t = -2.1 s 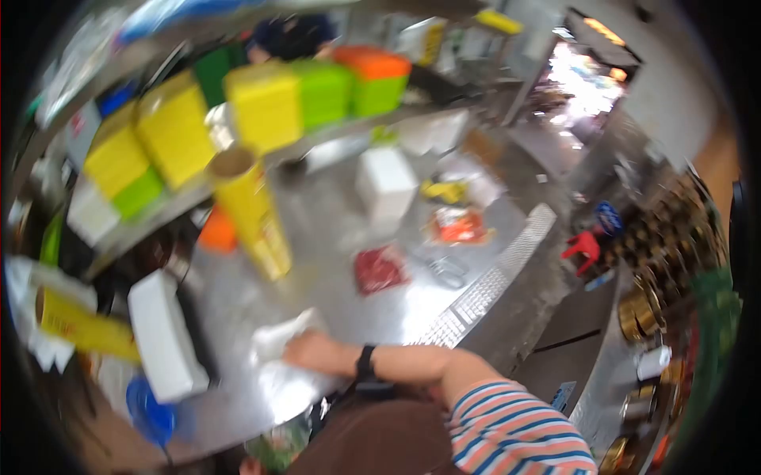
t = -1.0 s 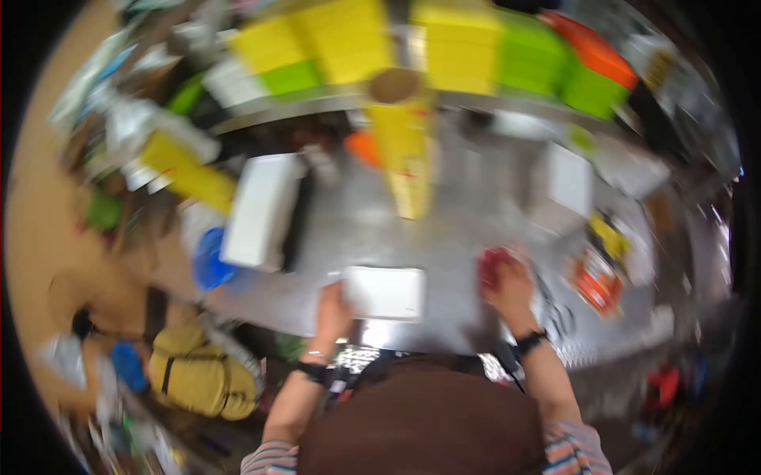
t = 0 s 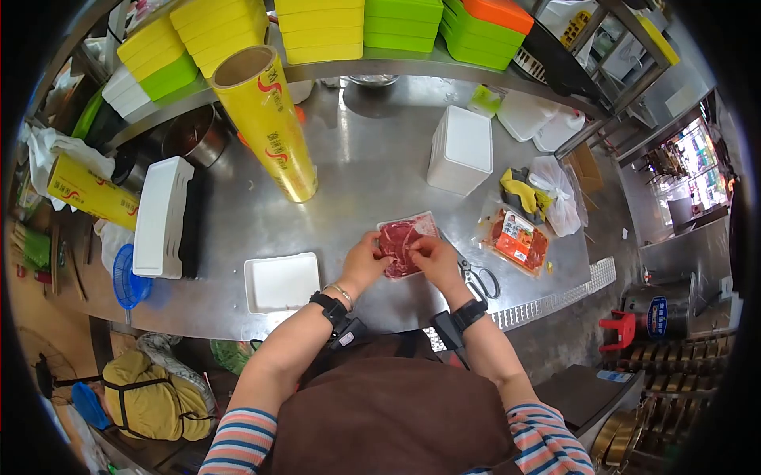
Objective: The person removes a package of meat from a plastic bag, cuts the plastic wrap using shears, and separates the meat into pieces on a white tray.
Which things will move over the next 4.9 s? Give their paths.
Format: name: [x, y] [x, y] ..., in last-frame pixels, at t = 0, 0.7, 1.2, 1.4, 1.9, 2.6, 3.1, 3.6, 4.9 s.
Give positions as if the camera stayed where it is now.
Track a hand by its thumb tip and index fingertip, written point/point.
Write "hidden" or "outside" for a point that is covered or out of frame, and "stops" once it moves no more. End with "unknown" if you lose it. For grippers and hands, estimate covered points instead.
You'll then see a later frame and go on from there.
small white tray: [282, 283] [282, 283] [282, 283] [282, 283] [282, 283] [282, 283] [282, 283] [282, 283] [298, 274]
narrow two-lobed meat slice: hidden hidden [400, 241] [398, 243] [402, 240] [427, 223] [360, 236] [276, 263] hidden
left hand: [387, 260]/[379, 235] [391, 253]/[378, 245] [395, 254]/[390, 247] [392, 244]/[390, 239] [385, 237]/[382, 227] [413, 234]/[412, 214] [345, 236]/[353, 230] [257, 268]/[260, 251] [218, 318]/[219, 313]
right hand: [410, 256]/[413, 250] [410, 260]/[422, 252] [409, 252]/[417, 244] [409, 250]/[413, 246] [426, 242]/[427, 244] [455, 207]/[449, 207] [383, 250]/[383, 242] [296, 266]/[295, 259] [334, 276]/[347, 275]

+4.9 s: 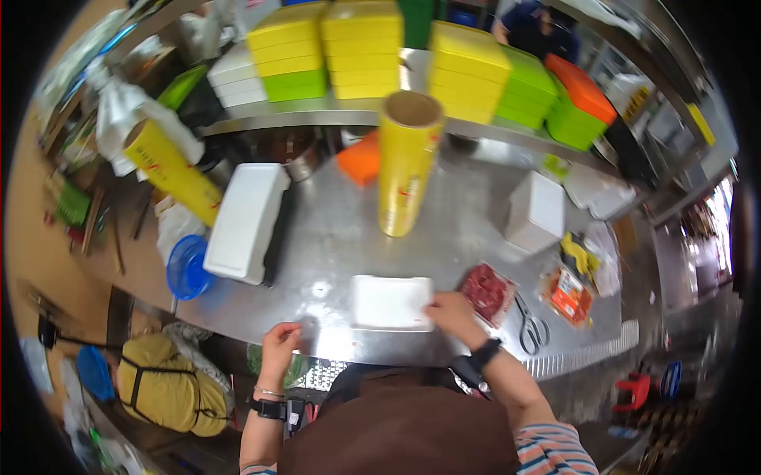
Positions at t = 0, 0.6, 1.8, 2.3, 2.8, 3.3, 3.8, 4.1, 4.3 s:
small white tray: [392, 303] [477, 215] stops
long white tray: [245, 220] [245, 220] [250, 242] [357, 315] stops
narrow two-lobed meat slice: hidden hidden hidden hidden [495, 280] [482, 292] [406, 301] [387, 309] [384, 309]
left hand: [298, 331]/[299, 327] [208, 285]/[209, 284] [206, 301]/[206, 286] [298, 324]/[298, 314] [353, 318]/[357, 303] [463, 286]/[465, 275] [400, 303]/[397, 298] [383, 311]/[380, 306] [377, 314]/[374, 305]
right hand: [425, 309]/[434, 310] [489, 244]/[492, 262] [486, 316]/[483, 329] [503, 301]/[505, 300] [503, 283]/[505, 284] [498, 286]/[494, 279] [408, 307]/[408, 290] [402, 297]/[399, 292] [405, 296]/[400, 289]

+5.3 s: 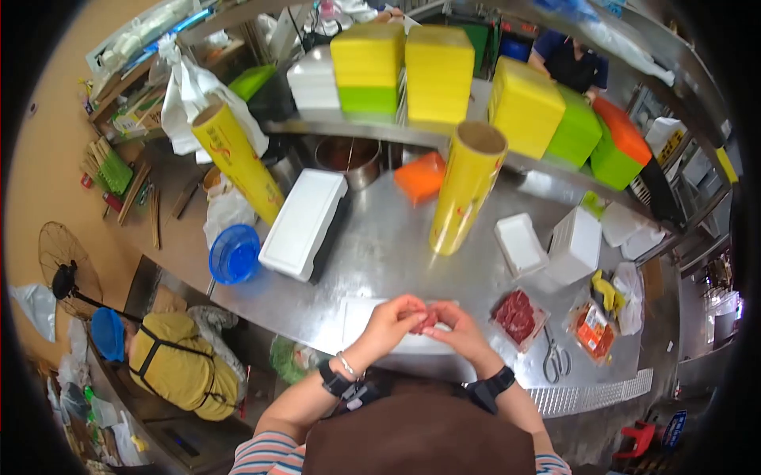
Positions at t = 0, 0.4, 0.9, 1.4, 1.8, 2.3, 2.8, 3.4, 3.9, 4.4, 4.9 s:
narrow two-lobed meat slice: [424, 319] [413, 318] [418, 319] [402, 333] [407, 329] [409, 328] [411, 326] [402, 327] [422, 321] [421, 326] [420, 327]
left hand: [422, 315]/[423, 310] [406, 302]/[404, 298] [394, 328]/[400, 308] [404, 333]/[407, 321] [407, 332]/[403, 330] [413, 329]/[406, 325] [407, 329]/[410, 325] [400, 317]/[405, 315] [413, 338]/[415, 333] [413, 330]/[413, 328] [420, 336]/[419, 332]
right hand: [426, 331]/[425, 311] [425, 321]/[422, 319] [409, 333]/[408, 317] [411, 332]/[410, 322] [414, 335]/[418, 328] [414, 326]/[419, 326] [417, 326]/[419, 318] [412, 330]/[412, 323] [418, 323]/[422, 320] stops

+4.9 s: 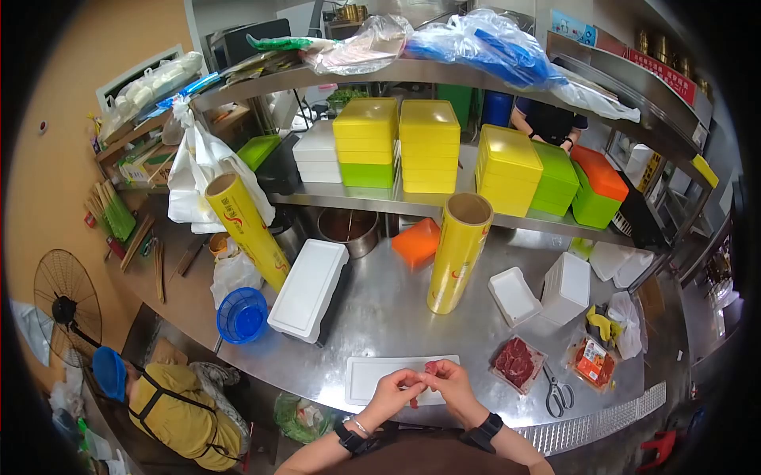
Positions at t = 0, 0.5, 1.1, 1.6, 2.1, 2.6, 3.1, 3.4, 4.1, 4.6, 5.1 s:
narrow two-lobed meat slice: [423, 379] [426, 375] [411, 381] [416, 391] [413, 386] [390, 379] [380, 372] [380, 373] [380, 373] [387, 372] [386, 373]
left hand: [424, 387]/[423, 383] [419, 385]/[422, 382] [406, 370]/[409, 372] [413, 389]/[418, 382] [397, 382]/[400, 377] [368, 379]/[374, 374] [360, 371]/[365, 364] [358, 374]/[359, 365] [364, 377]/[364, 372] [375, 375]/[379, 370] [389, 375]/[394, 371]
right hand: [423, 375]/[428, 372] [422, 378]/[428, 373] [424, 385]/[422, 374] [423, 380]/[425, 379] [433, 378]/[433, 377] [407, 381]/[404, 377] [394, 372]/[395, 367] [400, 370]/[401, 365] [402, 371]/[402, 365] [398, 370]/[395, 367] [409, 370]/[409, 367]

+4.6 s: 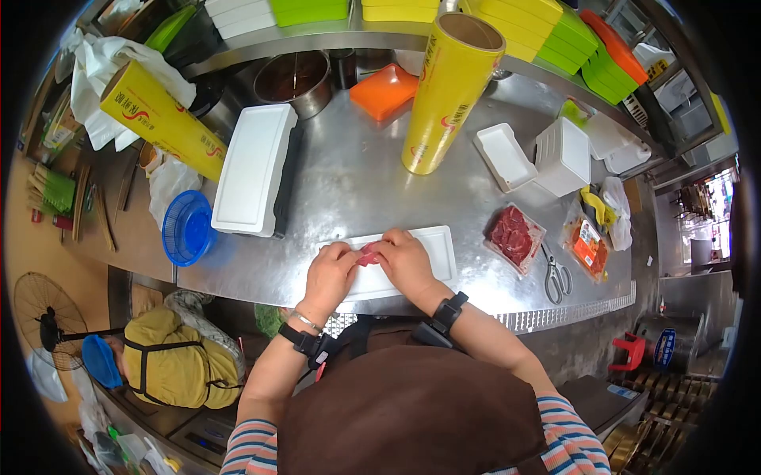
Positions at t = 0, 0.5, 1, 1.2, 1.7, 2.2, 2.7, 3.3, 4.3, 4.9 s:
clear package of red meat: [514, 236] [514, 236] [514, 236] [514, 236] [514, 236] [514, 236] [522, 249] [517, 248] stops
narrow two-lobed meat slice: [365, 254] [368, 254] [374, 250] [349, 256] stops
wide marbled meat slice: hidden hidden hidden hidden [519, 234] [532, 238] [533, 247] [550, 256] [444, 259] [420, 263]
left hand: [354, 266]/[358, 258] [371, 263]/[376, 257] [388, 267]/[391, 259] [423, 264]/[427, 259] [480, 260]/[486, 256] [522, 247]/[527, 225] [516, 259]/[525, 244] [509, 251]/[517, 247] [443, 257]/[443, 246] [409, 259]/[412, 254]
right hand: [381, 256]/[377, 251] [394, 252]/[393, 249] [522, 246]/[521, 228] [525, 238]/[520, 228] [521, 247]/[525, 241] [539, 242]/[543, 237] [533, 256]/[535, 239] [549, 260]/[554, 256] [458, 268]/[445, 255] [425, 260]/[422, 251]

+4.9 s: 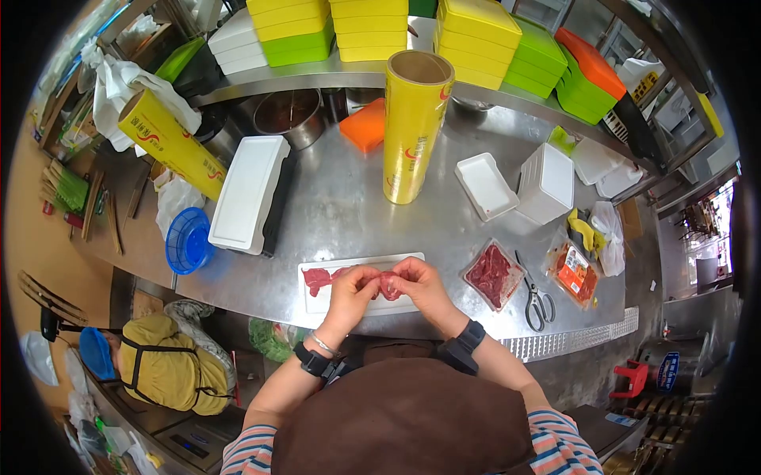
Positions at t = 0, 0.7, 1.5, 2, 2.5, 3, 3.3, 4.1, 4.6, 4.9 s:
wide marbled meat slice: [386, 285] [378, 276] [369, 271] [373, 287] [335, 294] stops
left hand: [378, 281]/[380, 276] [352, 257]/[360, 257] [357, 262]/[351, 266] [357, 292]/[366, 281] [323, 307]/[321, 289] [317, 306]/[312, 287] [309, 304]/[305, 288] [325, 300]/[330, 292] stops
right hand: [390, 282]/[388, 274] [415, 274]/[413, 269] [393, 266]/[383, 262] [398, 280]/[398, 279] [354, 292]/[358, 287] [355, 290]/[364, 282] [366, 287]/[373, 281] [350, 290]/[349, 285] [340, 294]/[345, 292] [332, 293]/[337, 286]

